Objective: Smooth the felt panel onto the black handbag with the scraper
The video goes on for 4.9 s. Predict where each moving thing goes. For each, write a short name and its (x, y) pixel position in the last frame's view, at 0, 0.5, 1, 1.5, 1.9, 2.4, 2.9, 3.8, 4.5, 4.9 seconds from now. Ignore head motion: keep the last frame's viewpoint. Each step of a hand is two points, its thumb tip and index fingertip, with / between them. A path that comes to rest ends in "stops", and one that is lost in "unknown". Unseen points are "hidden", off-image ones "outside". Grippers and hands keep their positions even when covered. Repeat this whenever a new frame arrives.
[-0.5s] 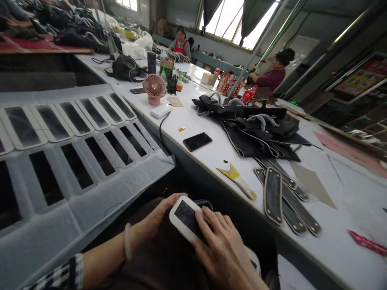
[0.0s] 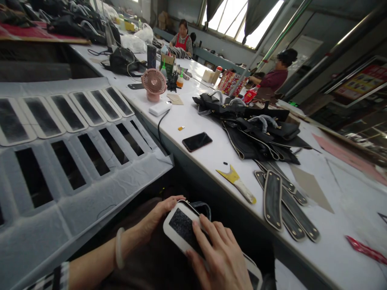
left hand: (175, 200)/(184, 200) (177, 198)/(187, 200) (177, 200)/(184, 202) (177, 201)/(183, 202) (178, 200)/(184, 202) (175, 207)/(181, 208) (175, 200)/(182, 205) (174, 201)/(183, 202) (177, 201)/(182, 198) (177, 201)/(182, 198)
right hand: (191, 249)/(193, 223) (202, 236)/(198, 216) (186, 225)/(177, 211) (181, 221)/(176, 208) (182, 221)/(175, 212) (178, 222)/(175, 212) (180, 220)/(175, 209) (184, 216)/(180, 210) (176, 218)/(176, 206) (178, 217)/(175, 206)

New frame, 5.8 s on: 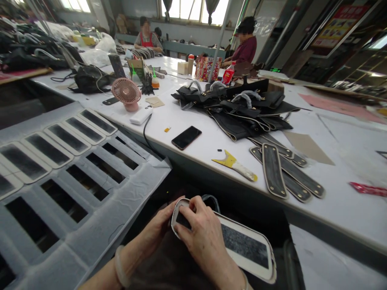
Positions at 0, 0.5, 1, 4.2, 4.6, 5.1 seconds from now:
black handbag with white-edged felt panel: (224, 239) (225, 241) (224, 239) (224, 230) (218, 228) (216, 226)
left hand: (177, 203)/(186, 200) (181, 205)/(188, 201) (184, 209)/(185, 201) (267, 272)/(285, 285) (258, 264)/(281, 280) (264, 270)/(282, 283)

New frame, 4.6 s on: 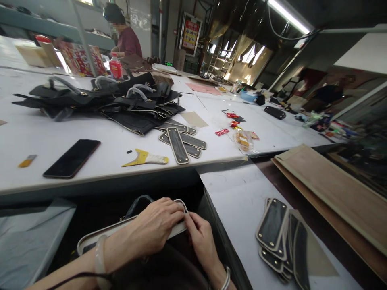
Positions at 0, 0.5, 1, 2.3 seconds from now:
black handbag with white-edged felt panel: (133, 234) (132, 233) (133, 230) (144, 232)
left hand: (173, 228)/(187, 224) (176, 229)/(187, 225) (177, 230)/(186, 224) (167, 220)/(179, 217)
right hand: (187, 214)/(182, 224) (185, 209)/(185, 224) (186, 207)/(185, 221) (185, 205)/(183, 209)

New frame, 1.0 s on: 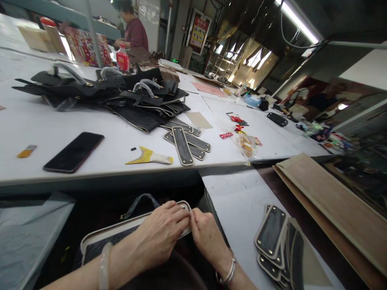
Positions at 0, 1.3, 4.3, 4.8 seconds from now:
black handbag with white-edged felt panel: (136, 234) (148, 236) (155, 226) (170, 221)
left hand: (182, 236)/(191, 230) (172, 225)/(184, 222) unknown
right hand: (191, 212)/(189, 226) (191, 210)/(188, 213) (186, 211)/(179, 202) (186, 211)/(179, 200)

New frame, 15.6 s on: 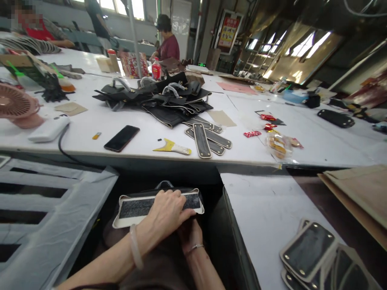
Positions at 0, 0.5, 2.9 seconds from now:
left hand: (193, 211)/(181, 210) (168, 214)/(167, 218) (121, 187)/(122, 193)
right hand: (192, 208)/(186, 211) (178, 238)/(180, 220) (159, 244)/(155, 229)

